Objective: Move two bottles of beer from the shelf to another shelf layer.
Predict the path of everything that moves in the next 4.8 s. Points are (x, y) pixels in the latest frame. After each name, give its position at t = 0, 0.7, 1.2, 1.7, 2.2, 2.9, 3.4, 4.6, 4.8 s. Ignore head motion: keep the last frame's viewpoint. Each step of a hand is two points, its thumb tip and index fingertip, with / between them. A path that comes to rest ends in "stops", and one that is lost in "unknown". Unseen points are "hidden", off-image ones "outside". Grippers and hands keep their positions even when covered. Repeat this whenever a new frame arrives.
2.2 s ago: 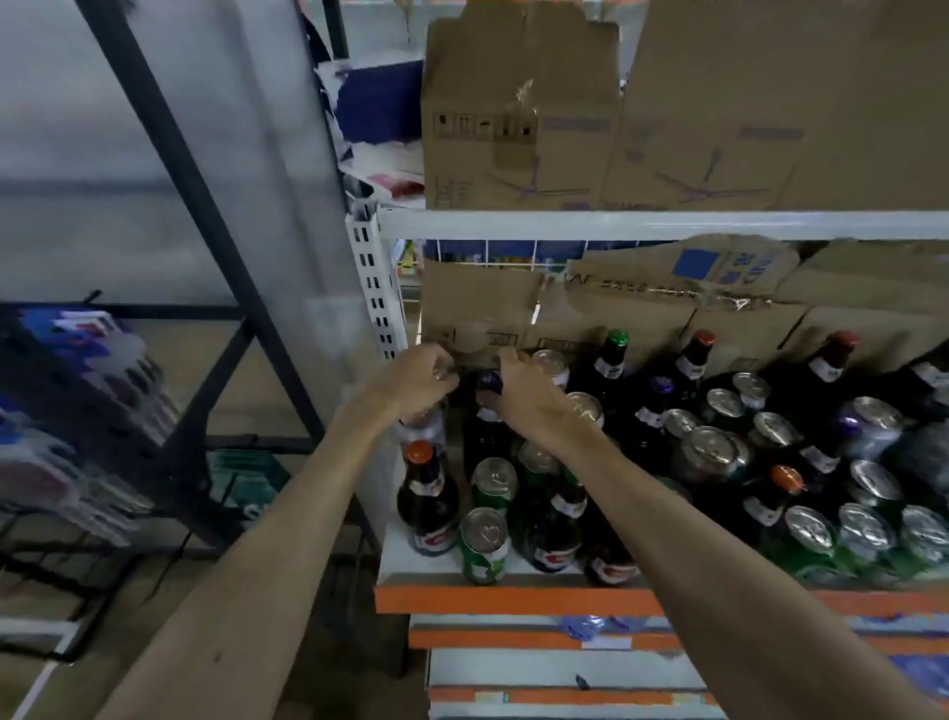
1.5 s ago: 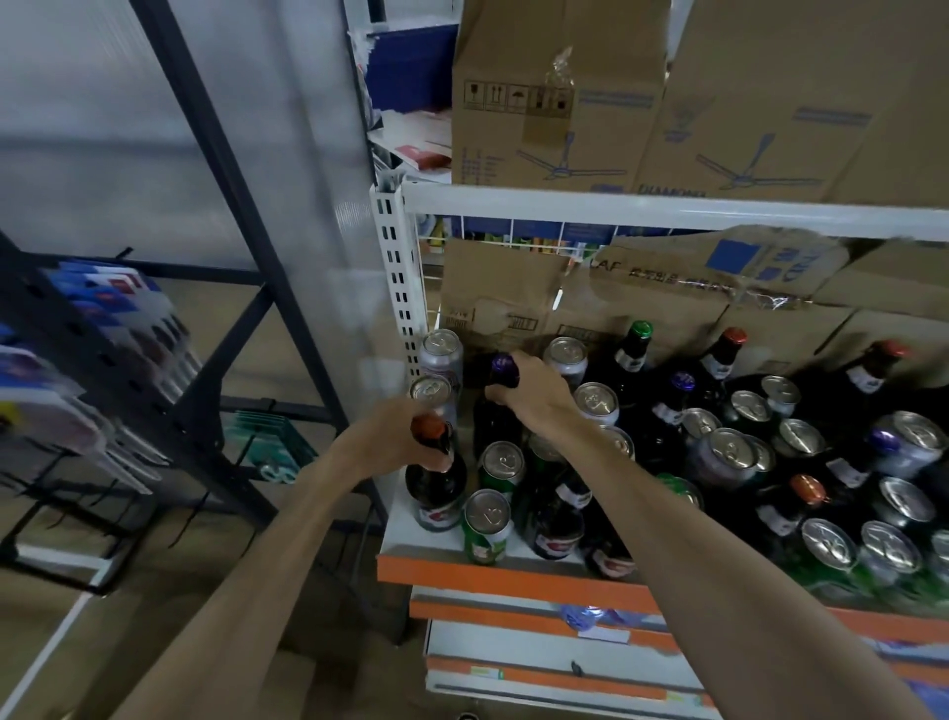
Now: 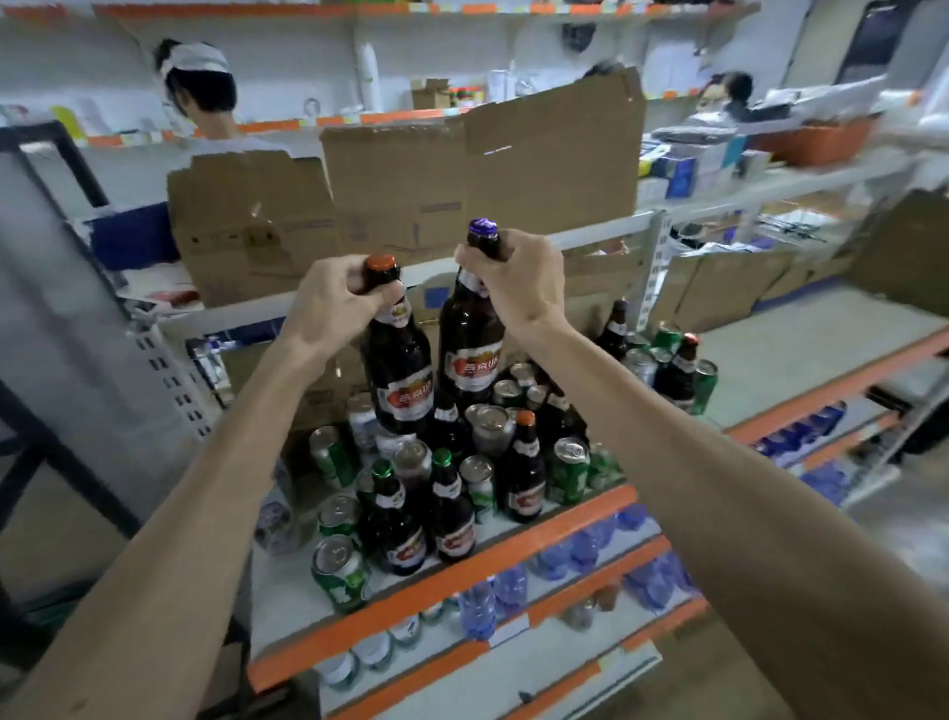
orange-capped brown beer bottle: (397, 353) outside outside outside outside outside outside outside outside
purple-capped brown beer bottle: (472, 322) outside outside outside outside outside outside outside outside
left hand: (402, 285)/(398, 274) outside outside outside outside outside outside outside outside
right hand: (464, 249)/(477, 276) outside outside outside outside outside outside outside outside

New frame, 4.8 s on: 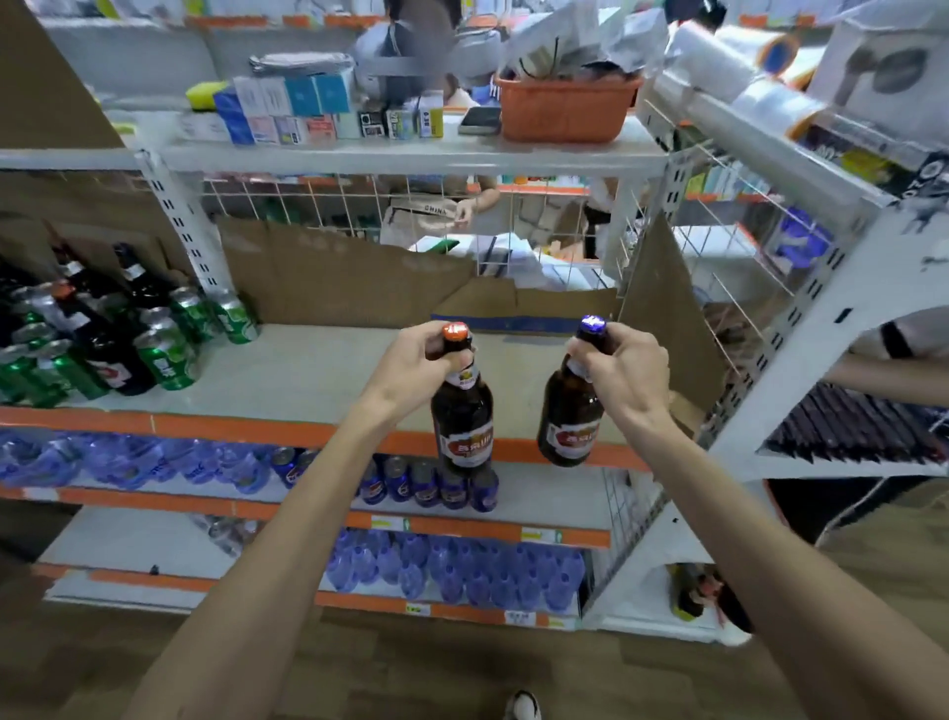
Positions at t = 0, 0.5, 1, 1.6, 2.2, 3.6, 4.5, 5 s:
orange-capped brown beer bottle: (463, 405) (486, 267) (497, 248) (520, 267) (546, 268) (545, 271) stops
purple-capped brown beer bottle: (572, 399) (559, 296) (563, 266) (570, 288) (591, 295) stops
left hand: (465, 358)/(469, 344) (487, 255)/(491, 247) (508, 246)/(512, 239) (525, 269)/(527, 264) (546, 273)/(551, 264) (557, 275)/(547, 272) (551, 281)/(548, 273) (552, 281)/(547, 271)
right hand: (572, 340)/(582, 352) (558, 260)/(565, 265) (568, 240)/(574, 245) (570, 258)/(576, 265) (593, 265)/(598, 271) (587, 274)/(601, 275) stops

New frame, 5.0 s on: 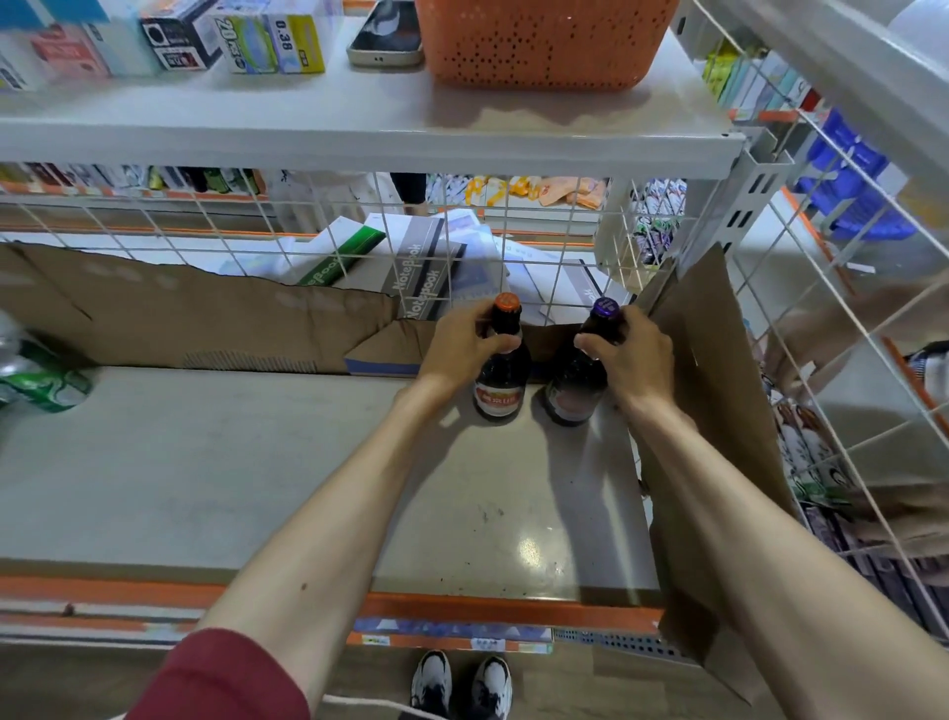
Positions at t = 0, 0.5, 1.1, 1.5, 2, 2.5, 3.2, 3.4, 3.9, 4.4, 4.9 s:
orange-capped brown beer bottle: (501, 365) (507, 335) stops
left hand: (517, 343)/(511, 319) (93, 331)/(92, 307) outside outside outside outside outside outside outside outside outside
right hand: (576, 338)/(598, 329) (77, 333)/(79, 308) outside outside outside outside outside outside outside outside outside

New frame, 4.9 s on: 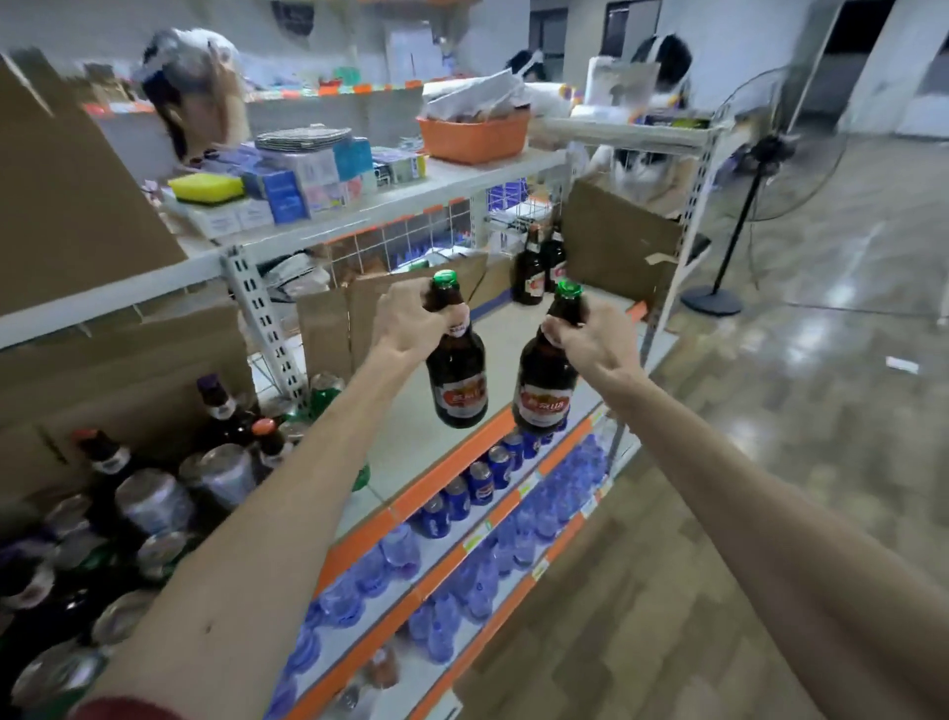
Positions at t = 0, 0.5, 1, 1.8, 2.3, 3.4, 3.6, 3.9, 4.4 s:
green-capped brown beer bottle: (457, 358) (526, 285) (576, 258) (564, 247) (572, 255) stops
green-capped brown beer bottle: (549, 367) (609, 300) (628, 266) (597, 244) (590, 254) (586, 254) (586, 253) stops
left hand: (466, 311)/(455, 302) (539, 252)/(532, 250) (587, 230)/(580, 230) (564, 227)/(559, 230) (567, 243)/(565, 242) (564, 252)/(560, 251) stops
right hand: (546, 317)/(554, 324) (608, 256)/(618, 260) (632, 229)/(638, 232) (597, 217)/(602, 218) (588, 230)/(588, 229) (582, 239)/(579, 238) stops

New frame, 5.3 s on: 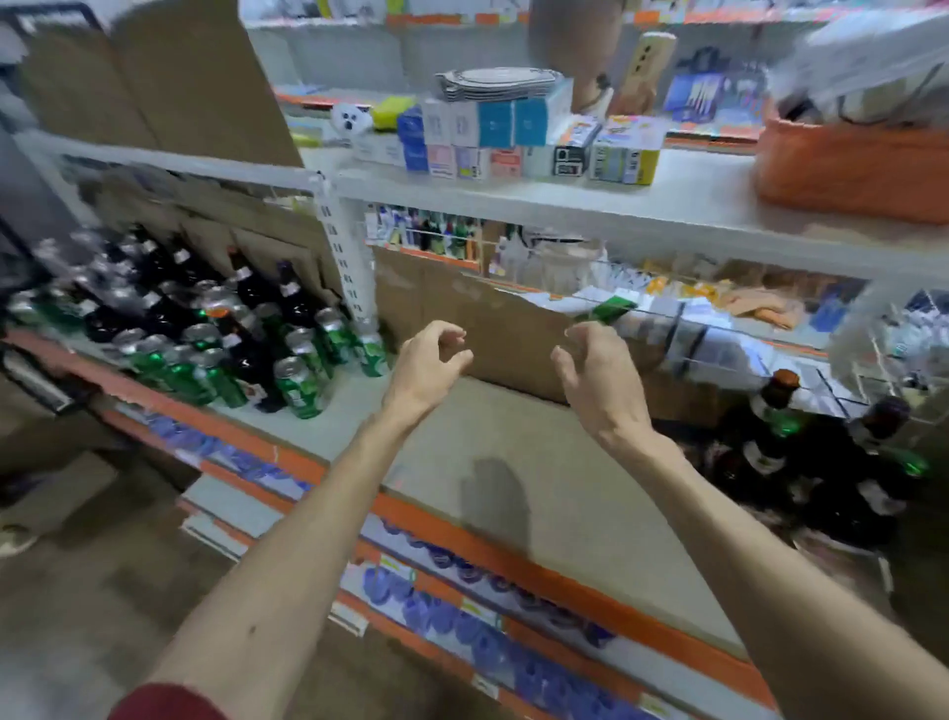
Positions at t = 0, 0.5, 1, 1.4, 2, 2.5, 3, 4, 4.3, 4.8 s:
purple-capped brown beer bottle: (166, 316) (166, 316) (166, 316) (166, 316) (162, 313) (167, 315) (113, 232) (309, 465) (473, 553) (698, 476)
orange-capped brown beer bottle: (249, 361) (249, 361) (249, 361) (249, 361) (249, 361) (241, 361) (201, 281) outside outside (870, 638)
left hand: (466, 358)/(461, 341) (44, 368)/(46, 361) (66, 299)/(62, 290) (124, 276)/(121, 264) (139, 289)/(152, 276) (148, 295)/(154, 290) (101, 191)/(109, 196) (334, 434)/(355, 428) (544, 533)/(551, 522) (787, 451)/(759, 446)
right hand: (561, 350)/(570, 335) (222, 346)/(247, 332) (154, 268)/(181, 256) (161, 252)/(187, 242) (201, 284)/(214, 288) (216, 323)/(234, 324) (178, 230)/(195, 239) (339, 674)/outside outside (947, 572)/outside

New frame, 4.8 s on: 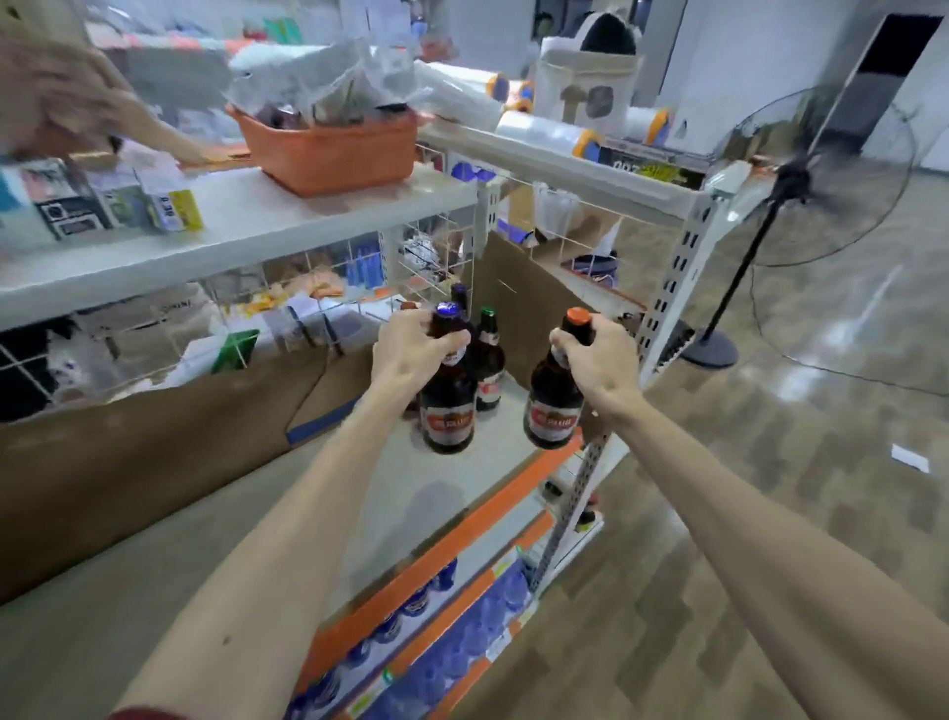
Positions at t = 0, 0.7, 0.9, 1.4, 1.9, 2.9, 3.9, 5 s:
purple-capped brown beer bottle: (448, 386) (485, 373) (486, 373) (501, 401) (508, 396) (509, 398) (512, 410) hidden
orange-capped brown beer bottle: (558, 386) (546, 351) (542, 351) (542, 376) (540, 376) (547, 375) (561, 357) hidden
left hand: (469, 333)/(457, 342) (475, 332)/(471, 330) (477, 334)/(469, 336) (490, 376)/(484, 378) (498, 379)/(487, 380) (495, 383)/(483, 378) (381, 408)/(357, 402) unknown
right hand: (554, 331)/(568, 347) (529, 309)/(536, 313) (524, 310)/(533, 313) (524, 343)/(528, 346) (522, 352)/(524, 349) (527, 355)/(527, 350) (444, 340)/(434, 325) unknown

